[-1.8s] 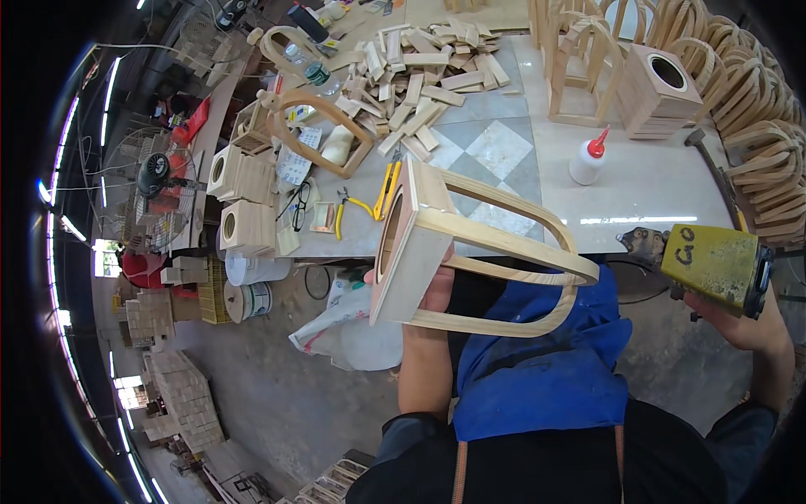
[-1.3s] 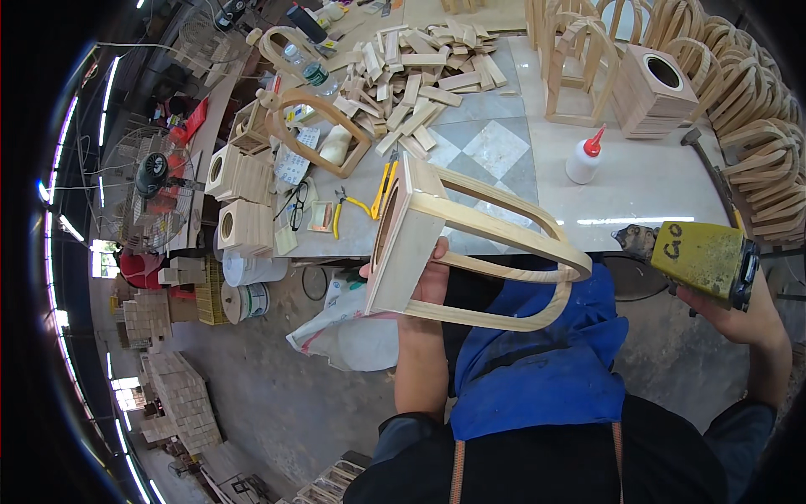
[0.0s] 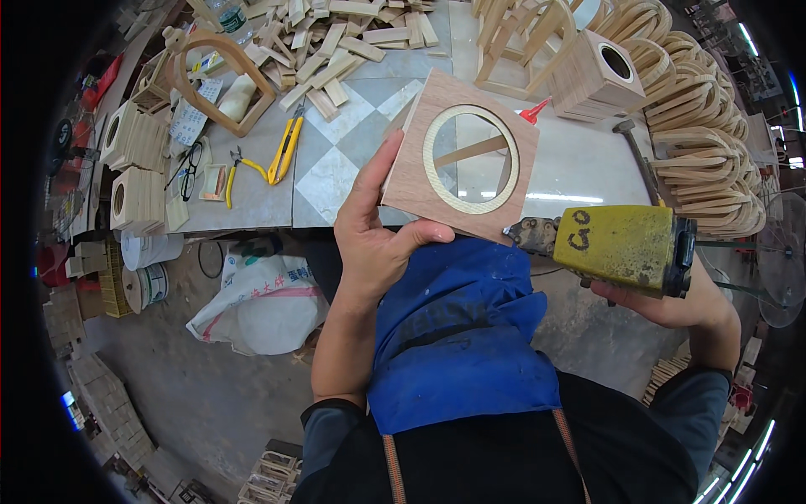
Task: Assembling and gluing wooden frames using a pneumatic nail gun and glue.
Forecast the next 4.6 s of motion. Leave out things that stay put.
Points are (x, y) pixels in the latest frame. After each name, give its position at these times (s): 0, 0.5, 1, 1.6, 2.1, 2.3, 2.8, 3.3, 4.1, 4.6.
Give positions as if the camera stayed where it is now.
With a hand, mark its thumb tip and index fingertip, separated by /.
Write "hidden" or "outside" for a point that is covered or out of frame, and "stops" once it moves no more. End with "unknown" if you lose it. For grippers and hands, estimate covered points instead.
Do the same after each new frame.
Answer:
arched wooden frame with square base: (463, 155) (464, 158) (464, 194) (462, 202) (458, 201) (458, 201) (450, 210) (388, 203) (420, 201) (476, 205)
yellow-green pneumatic nail gun: (611, 246) (614, 250) (634, 181) (621, 176) (620, 174) (620, 174) (634, 181) (612, 167) stops
left hand: (457, 238)/(397, 139) (463, 243)/(405, 140) (475, 279)/(437, 187) (487, 292)/(461, 207) (486, 293)/(459, 206) (487, 292)/(459, 207) (486, 289)/(458, 230) (456, 275)/(455, 273) (475, 240)/(440, 182) (489, 227)/(440, 165)
right hand: (609, 304)/(595, 269) (619, 297)/(608, 261) (611, 238)/(604, 196) (601, 227)/(595, 181) unknown

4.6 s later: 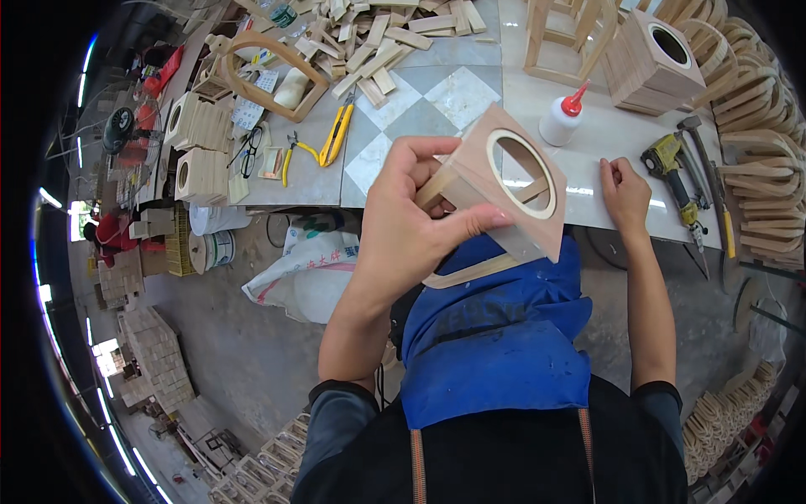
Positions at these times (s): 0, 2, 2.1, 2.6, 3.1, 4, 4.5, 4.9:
arched wooden frame with square base: (491, 195) (456, 262) (457, 262) (517, 270) (282, 336) (383, 384) (359, 348) (348, 353)
left hand: (502, 219)/(456, 152) (390, 208)/(437, 199) (391, 206)/(439, 202) (481, 287)/(496, 290) (291, 353)/(293, 347) (385, 383)/(387, 382) (372, 347)/(372, 346) (390, 282)/(391, 278)
right hand: (604, 165)/(611, 175) (610, 166)/(617, 176) (611, 166)/(618, 176) (622, 160)/(629, 168) (618, 147)/(627, 154) (630, 142)/(640, 145) (630, 170)/(637, 172) (611, 185)/(618, 189)

